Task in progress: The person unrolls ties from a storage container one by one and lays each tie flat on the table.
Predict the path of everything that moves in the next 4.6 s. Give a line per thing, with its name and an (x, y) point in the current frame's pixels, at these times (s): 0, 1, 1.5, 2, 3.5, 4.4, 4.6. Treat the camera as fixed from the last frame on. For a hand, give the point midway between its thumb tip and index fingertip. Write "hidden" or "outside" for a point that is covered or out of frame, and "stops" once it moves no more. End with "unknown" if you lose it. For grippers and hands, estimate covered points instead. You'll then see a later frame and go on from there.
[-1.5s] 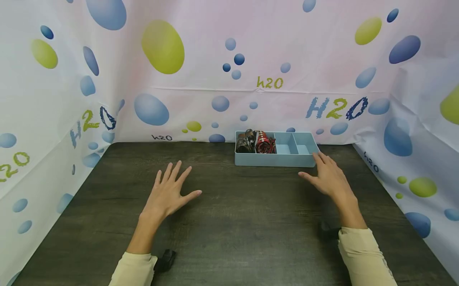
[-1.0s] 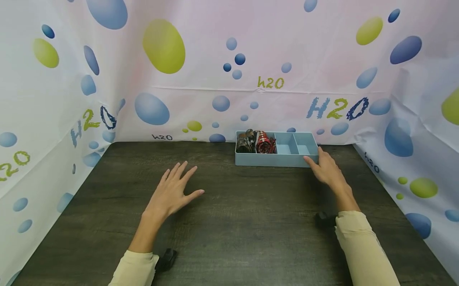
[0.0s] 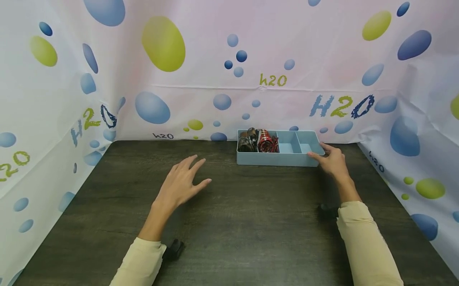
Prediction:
left hand: (206, 171) (219, 163) (222, 161) (225, 161) (248, 143) (261, 141) (260, 142)

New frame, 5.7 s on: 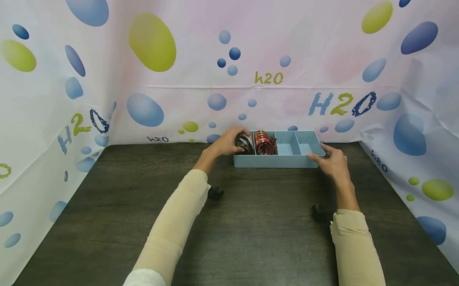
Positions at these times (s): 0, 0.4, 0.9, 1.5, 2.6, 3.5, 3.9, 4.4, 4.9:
brown and gray floral tie: (245, 144) (245, 144) (244, 144) (244, 144) (240, 139) (226, 143) (225, 152) (223, 165) (225, 175)
left hand: (247, 143) (245, 146) (244, 147) (243, 146) (236, 132) (222, 136) (220, 144) (219, 159) (221, 170)

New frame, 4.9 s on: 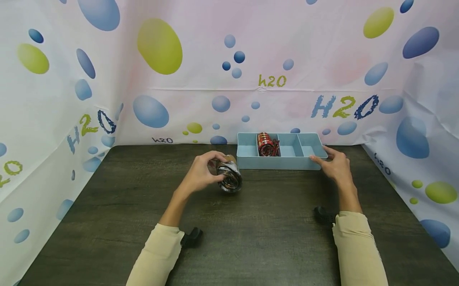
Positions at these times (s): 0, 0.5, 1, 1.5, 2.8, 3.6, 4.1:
brown and gray floral tie: (229, 175) (232, 184) (231, 185) (231, 186) (236, 189) (239, 189) (242, 188)
left hand: (225, 170) (230, 179) (230, 181) (231, 181) (238, 186) (240, 182) (239, 181)
right hand: (320, 150) (320, 150) (320, 150) (321, 148) (247, 177) (242, 179) (252, 179)

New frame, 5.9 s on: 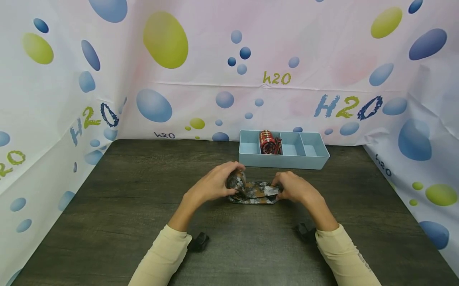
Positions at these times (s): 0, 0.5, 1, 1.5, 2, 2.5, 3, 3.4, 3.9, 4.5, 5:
brown and gray floral tie: (251, 190) (251, 190) (249, 190) (250, 190) (250, 190) (242, 190) (237, 190) (232, 189) stops
left hand: (241, 181) (239, 182) (230, 182) (235, 184) (232, 182) (218, 177) (204, 177) (195, 180) (194, 184) (196, 183) (199, 182)

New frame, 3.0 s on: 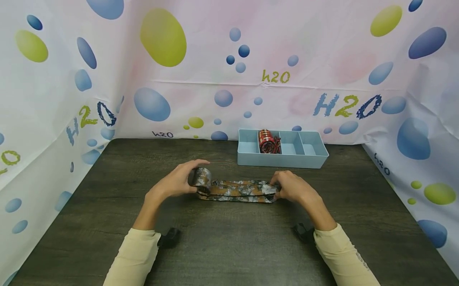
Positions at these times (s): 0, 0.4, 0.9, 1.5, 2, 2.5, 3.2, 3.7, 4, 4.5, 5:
brown and gray floral tie: (236, 190) (231, 189) (231, 190) (231, 190) (232, 190) (226, 190) (218, 189) (216, 189) (217, 189) (230, 188) (255, 187)
left hand: (202, 176) (194, 180) (193, 183) (195, 183) (197, 182) (180, 179) (168, 181) (163, 181) (162, 179) (172, 174) (198, 171)
right hand: (271, 193) (271, 193) (271, 193) (271, 193) (271, 192) (271, 192) (271, 192) (271, 192) (273, 191) (289, 185) (319, 180)

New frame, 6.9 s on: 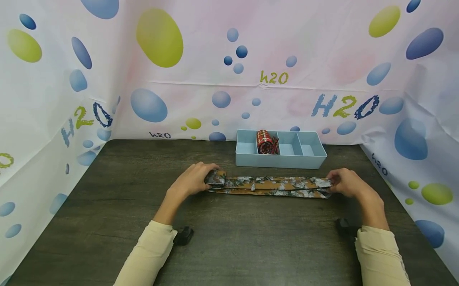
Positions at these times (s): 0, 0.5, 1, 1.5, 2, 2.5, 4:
left hand: (214, 178) (219, 176) (224, 177) (219, 175) (209, 174) (206, 176) (202, 179)

